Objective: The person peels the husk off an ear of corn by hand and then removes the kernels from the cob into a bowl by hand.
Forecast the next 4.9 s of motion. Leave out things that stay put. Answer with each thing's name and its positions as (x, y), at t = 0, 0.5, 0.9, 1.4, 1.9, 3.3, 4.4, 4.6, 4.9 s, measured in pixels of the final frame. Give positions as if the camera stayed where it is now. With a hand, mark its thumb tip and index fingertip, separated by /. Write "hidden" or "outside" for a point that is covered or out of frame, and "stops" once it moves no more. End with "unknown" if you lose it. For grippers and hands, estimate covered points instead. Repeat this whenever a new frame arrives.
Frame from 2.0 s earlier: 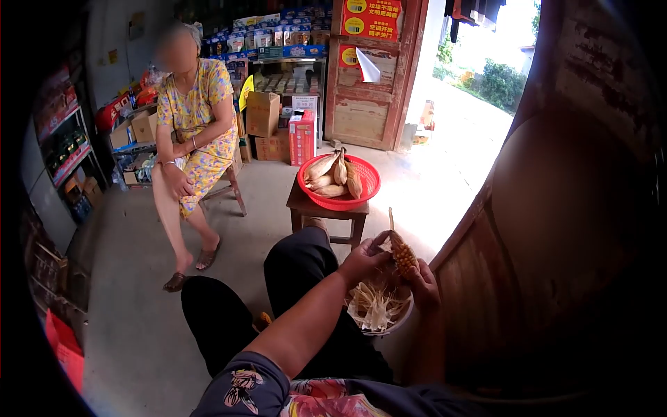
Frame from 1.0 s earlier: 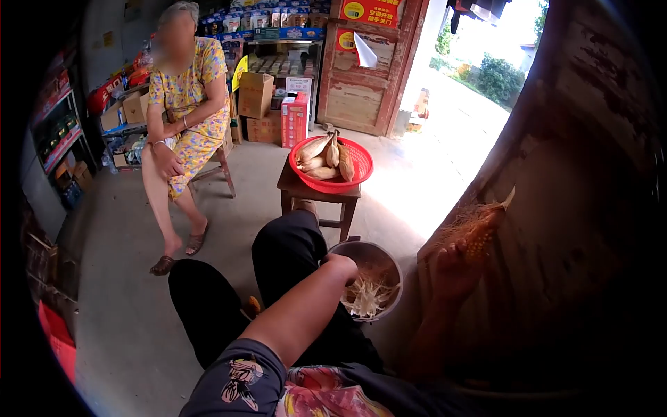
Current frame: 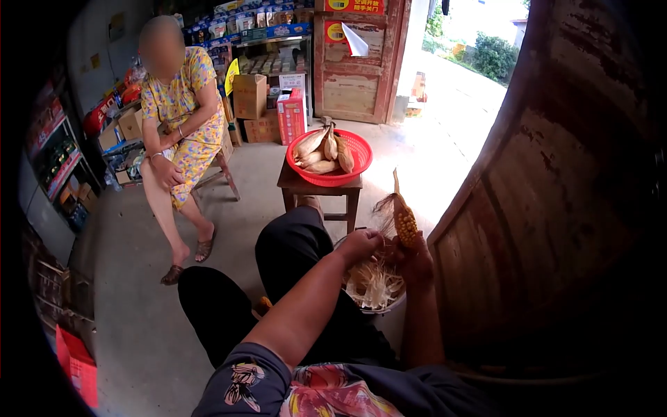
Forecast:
partly husked ear of yellow corn: (405, 222) (482, 220) (438, 217) (385, 225) (382, 235) (343, 223) (360, 240) stops
left hand: (383, 237)/(384, 245) (369, 250)/(367, 244) (361, 247)/(363, 242) (384, 237)/(391, 229) (386, 246)/(384, 239) (346, 203)/(353, 209) (352, 218)/(363, 223) (360, 223)/(368, 226) (362, 232)/(367, 231)
right hand: (423, 232)/(396, 237) (493, 234)/(473, 225) (452, 228)/(430, 225) (402, 233)/(375, 239) (395, 241)/(394, 239) (374, 280)/(384, 267) (386, 251)/(392, 246) (370, 252)/(381, 250) (370, 253)/(374, 258)

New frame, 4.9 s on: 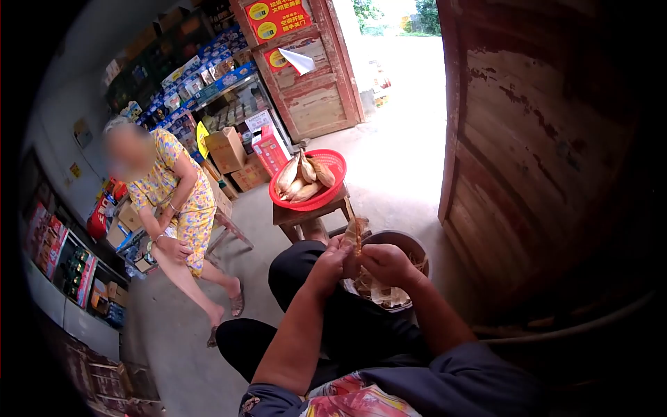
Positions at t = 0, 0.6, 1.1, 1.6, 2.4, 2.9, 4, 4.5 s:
partly husked ear of yellow corn: (352, 251) (359, 248) (346, 246) (351, 246) (343, 250) (344, 258) (344, 264) (348, 268)
left hand: (348, 242)/(354, 239) (349, 233)/(353, 229) (337, 240)/(337, 230) (346, 242)/(350, 232) (332, 240)/(341, 235) (331, 242)/(343, 240) (331, 244)/(349, 247) (340, 246)/(353, 248)
right hand: (360, 259)/(368, 262) (373, 252)/(376, 246) (370, 255)/(377, 257) (360, 255)/(370, 253) (349, 272)/(354, 269) (386, 231)/(383, 243) (385, 265)/(381, 270) (363, 255)/(361, 257)

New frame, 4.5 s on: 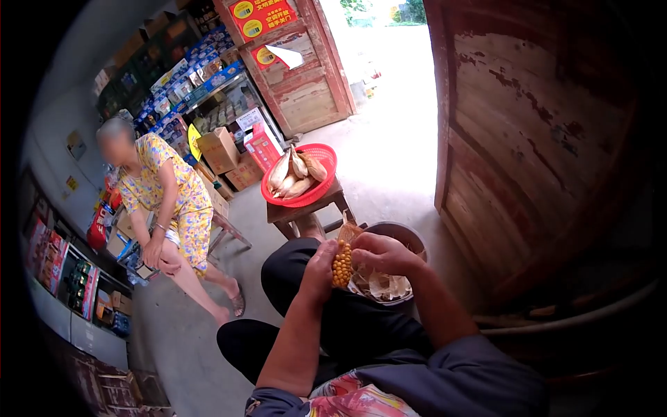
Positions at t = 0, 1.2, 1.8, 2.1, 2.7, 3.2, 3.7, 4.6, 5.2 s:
left hand: (332, 241)/(346, 242) (333, 242)/(349, 238) (322, 239)/(342, 241) (335, 240)/(345, 237) (343, 243)/(354, 244) (327, 240)/(342, 244) (330, 244)/(347, 244) (358, 267)/(350, 239) (361, 265)/(347, 235)
right hand: (356, 249)/(354, 252) (358, 247)/(356, 253) (387, 246)/(389, 242) (355, 255)/(349, 231) (365, 244)/(368, 258) (369, 261)/(371, 239) (355, 246)/(361, 251) (353, 244)/(358, 249) (365, 253)/(367, 252)

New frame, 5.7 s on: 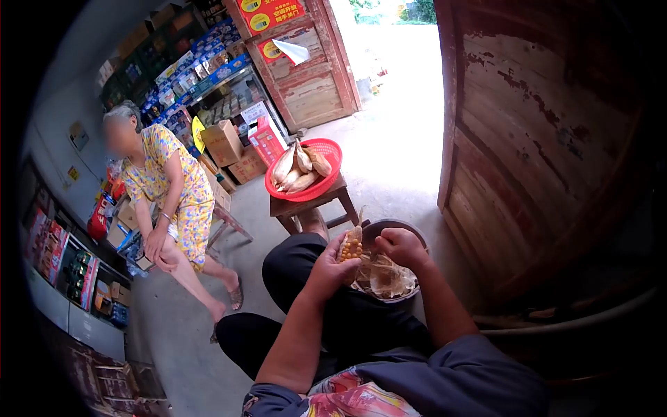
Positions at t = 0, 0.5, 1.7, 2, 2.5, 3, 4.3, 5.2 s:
partly husked ear of yellow corn: (351, 251) (346, 254) (341, 255) stops
left hand: (360, 261)/(353, 232) (354, 266)/(349, 232) (334, 257)/(345, 230) (340, 248)/(346, 228) (333, 248)/(341, 229) (334, 248)/(336, 227) (333, 247)/(332, 225) (339, 249)/(335, 222)
right hand: (379, 241)/(381, 238) (356, 249)/(357, 256) (369, 240)/(374, 242) (369, 236)/(371, 232) (368, 238)/(372, 241) (348, 254)/(350, 258) (354, 251)/(356, 259) (352, 246)/(354, 254)

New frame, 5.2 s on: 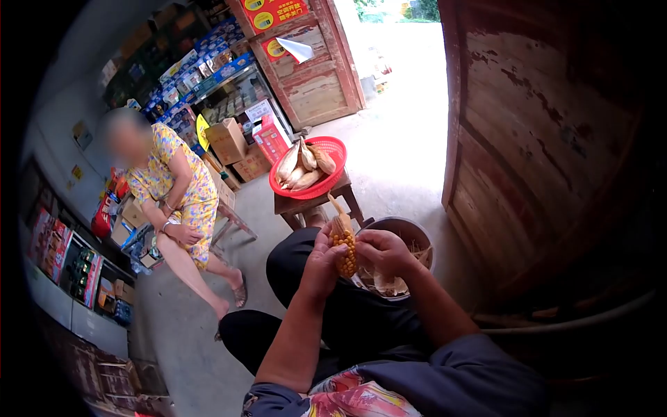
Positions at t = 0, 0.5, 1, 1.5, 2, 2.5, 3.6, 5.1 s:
partly husked ear of yellow corn: (344, 250) (350, 249) (354, 245) (364, 241) (359, 238) (359, 241) (344, 249) (358, 242)
left hand: (343, 247)/(339, 220) (357, 255)/(346, 221) (360, 256)/(354, 229) (370, 259)/(367, 231) (363, 252)/(359, 228) (363, 257)/(361, 233) (356, 254)/(351, 232) (356, 252)/(350, 232)
right hand: (356, 244)/(357, 252) (363, 240)/(362, 242) (366, 240)/(365, 242) (375, 240)/(371, 239) (382, 237)/(378, 238) (372, 241)/(364, 236) (395, 254)/(394, 245) (385, 250)/(385, 244)

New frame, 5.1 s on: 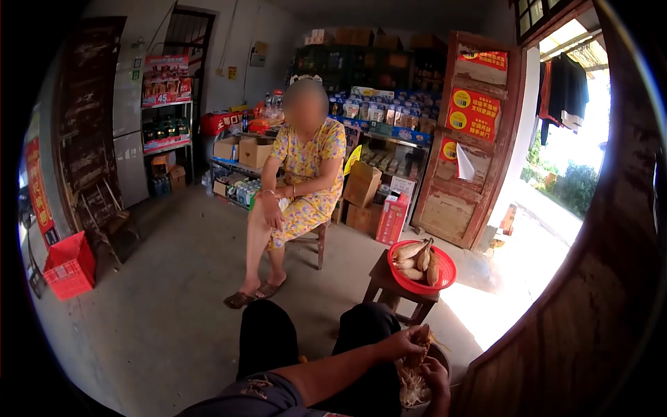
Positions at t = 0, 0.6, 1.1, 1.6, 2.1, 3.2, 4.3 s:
partly husked ear of yellow corn: (418, 345) (423, 352) (424, 361) (422, 354) (424, 355) (423, 351) (419, 345)
left hand: (425, 351)/(431, 335) (423, 359)/(432, 346) (420, 371)/(436, 358) (425, 356)/(435, 342) (425, 360)/(434, 345) (424, 342)/(434, 332) (420, 337)/(428, 324)
right hand: (422, 364)/(423, 361) (430, 353)/(429, 348) (426, 360)/(427, 358) (438, 351)/(432, 346) (432, 352)/(430, 349) (447, 353)/(448, 335) (426, 353)/(427, 356)

